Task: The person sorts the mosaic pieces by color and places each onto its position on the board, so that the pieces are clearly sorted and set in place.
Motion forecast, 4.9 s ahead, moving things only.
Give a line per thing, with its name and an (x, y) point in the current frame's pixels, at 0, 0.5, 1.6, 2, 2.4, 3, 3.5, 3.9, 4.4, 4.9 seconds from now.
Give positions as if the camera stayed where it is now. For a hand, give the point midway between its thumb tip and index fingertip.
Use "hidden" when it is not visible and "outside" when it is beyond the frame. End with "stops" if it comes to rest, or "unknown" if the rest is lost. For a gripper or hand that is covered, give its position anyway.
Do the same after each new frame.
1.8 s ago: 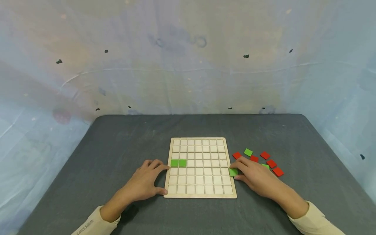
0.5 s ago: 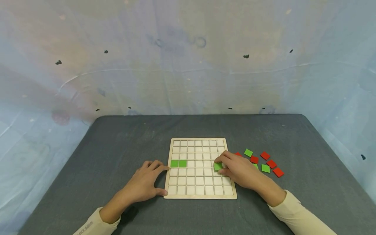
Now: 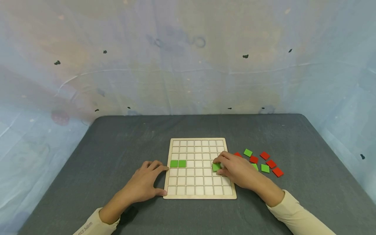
green square mosaic tile: (216, 167) (212, 167) (199, 159) (196, 159) (192, 161) (189, 159) (191, 163) stops
right hand: (213, 170) (209, 170) (196, 162) (191, 163) (189, 164) (186, 163) (186, 166) stops

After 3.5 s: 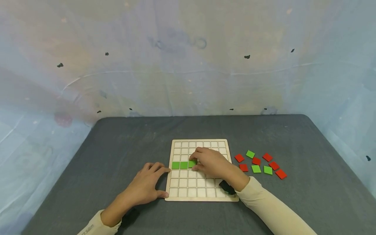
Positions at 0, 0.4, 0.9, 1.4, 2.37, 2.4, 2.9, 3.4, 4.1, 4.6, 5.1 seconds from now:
right hand: (188, 167) (188, 168) (189, 168) (189, 168) (239, 168) (242, 168) (260, 172) (265, 174) (265, 175) (266, 174) (265, 172)

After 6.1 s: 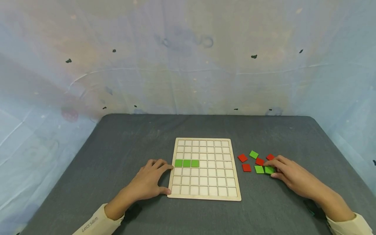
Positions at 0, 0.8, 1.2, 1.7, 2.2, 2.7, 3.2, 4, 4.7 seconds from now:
green square mosaic tile: (269, 170) (266, 171) (265, 171) (259, 172) (254, 171) (252, 171) (245, 170) (236, 168) (231, 168)
right hand: (265, 173) (263, 174) (261, 175) (256, 175) (251, 174) (249, 174) (242, 173) (233, 171) (228, 170)

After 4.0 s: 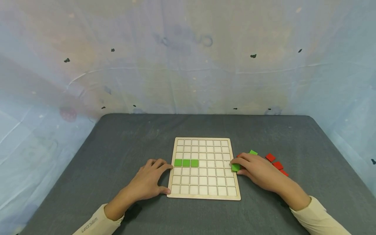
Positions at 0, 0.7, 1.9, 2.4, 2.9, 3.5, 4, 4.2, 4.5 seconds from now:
green square mosaic tile: (236, 167) (230, 167) (221, 163) (216, 164) (208, 166) (203, 162) stops
right hand: (232, 170) (227, 169) (216, 167) (212, 168) (205, 169) (199, 165) stops

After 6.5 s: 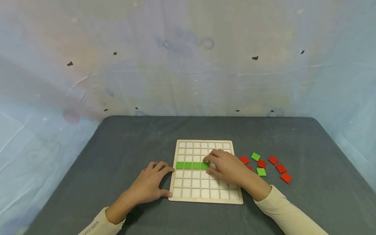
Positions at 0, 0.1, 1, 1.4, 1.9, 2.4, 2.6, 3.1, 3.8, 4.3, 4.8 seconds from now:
right hand: (203, 168) (207, 168) (260, 176) (261, 178) (260, 179) (261, 179) (261, 178) (260, 179) (260, 177) stops

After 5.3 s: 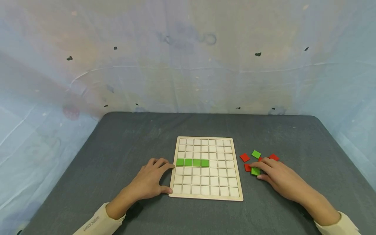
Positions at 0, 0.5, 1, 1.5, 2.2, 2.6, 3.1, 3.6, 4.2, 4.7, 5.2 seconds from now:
green square mosaic tile: (256, 171) (250, 170) (244, 169) (237, 168) (229, 168) (226, 169) (222, 165) (218, 163) (214, 162) stops
right hand: (252, 174) (247, 173) (240, 172) (233, 171) (226, 171) (223, 172) (219, 168) (214, 166) stops

